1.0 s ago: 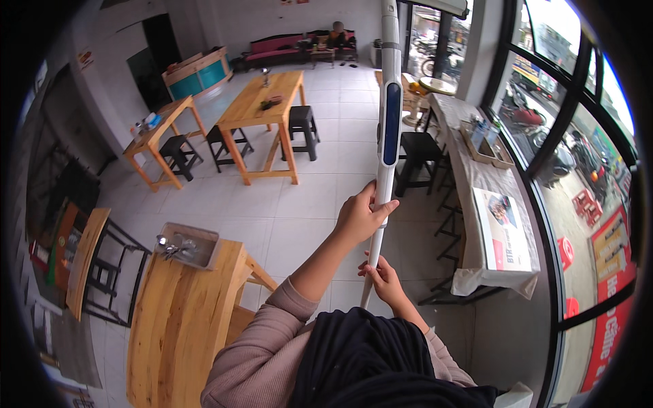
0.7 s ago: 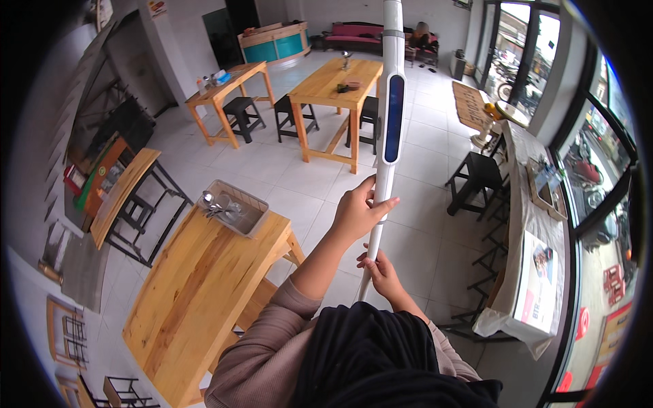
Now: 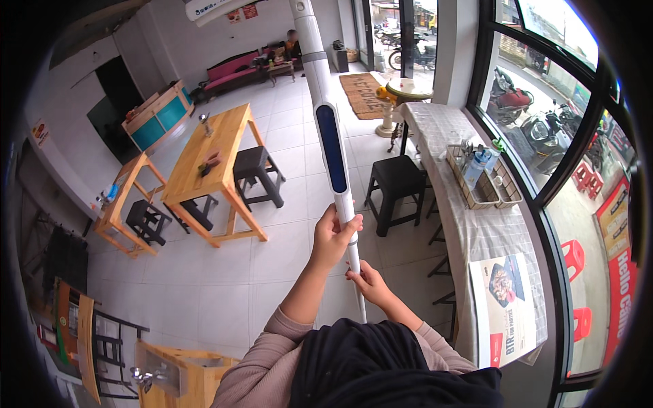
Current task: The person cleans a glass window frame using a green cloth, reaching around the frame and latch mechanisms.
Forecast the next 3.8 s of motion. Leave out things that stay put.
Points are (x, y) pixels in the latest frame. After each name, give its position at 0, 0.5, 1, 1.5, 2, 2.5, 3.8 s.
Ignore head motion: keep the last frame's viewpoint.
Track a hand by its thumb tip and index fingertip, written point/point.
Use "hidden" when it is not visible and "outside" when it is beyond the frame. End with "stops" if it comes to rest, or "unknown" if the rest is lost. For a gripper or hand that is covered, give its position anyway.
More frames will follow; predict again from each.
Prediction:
white long-handled window squeegee: (336, 175) (319, 140) (341, 115) (356, 107) (359, 101) (323, 97) (332, 77)
left hand: (359, 218)/(352, 205) (347, 153)/(345, 149) (358, 124)/(359, 124) (374, 113)/(375, 116) (371, 102)/(371, 104) (333, 95)/(334, 97) (336, 74)/(339, 75)
right hand: (348, 274)/(348, 266) (356, 198)/(358, 197) (368, 162)/(372, 165) (386, 145)/(392, 149) (379, 134)/(382, 137) (344, 125)/(347, 128) (338, 96)/(339, 98)

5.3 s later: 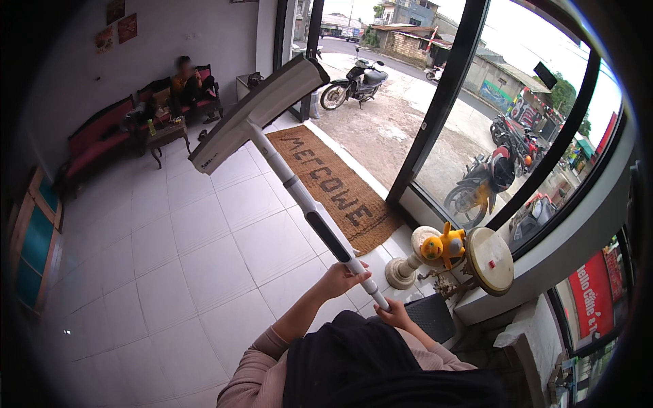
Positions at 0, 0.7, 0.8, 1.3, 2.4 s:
white long-handled window squeegee: (330, 237) (348, 121) (350, 96) (419, 64) (475, 50)
left hand: (367, 274)/(366, 270) (276, 209)/(281, 207) (271, 199)/(272, 209) (340, 175)/(343, 192) (438, 117)/(434, 127)
right hand: (376, 306)/(382, 310) (338, 198)/(336, 209) (336, 169)/(329, 180) (390, 97)/(380, 104) (472, 43)/(480, 53)

